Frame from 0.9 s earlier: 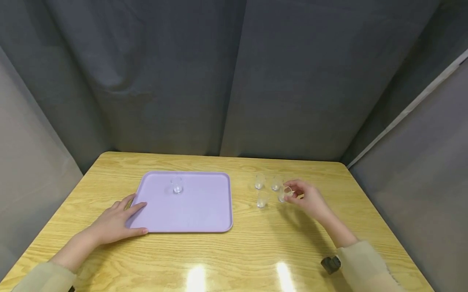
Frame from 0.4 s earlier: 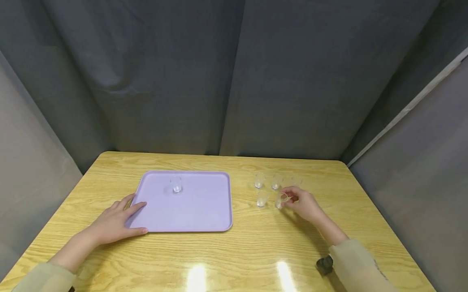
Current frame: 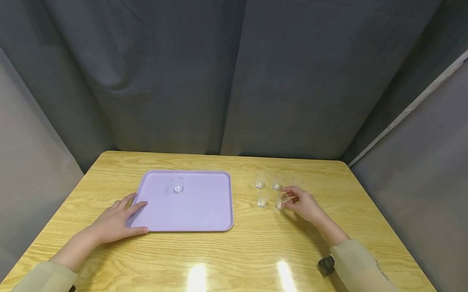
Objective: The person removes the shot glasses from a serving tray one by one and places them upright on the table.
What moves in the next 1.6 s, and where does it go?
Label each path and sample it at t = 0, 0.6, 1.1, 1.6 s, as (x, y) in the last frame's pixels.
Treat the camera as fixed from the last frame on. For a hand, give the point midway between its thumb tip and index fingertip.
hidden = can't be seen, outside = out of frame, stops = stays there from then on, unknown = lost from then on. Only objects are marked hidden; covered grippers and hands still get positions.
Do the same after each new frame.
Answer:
right hand: (288, 196) (292, 186) (282, 173) (257, 167)

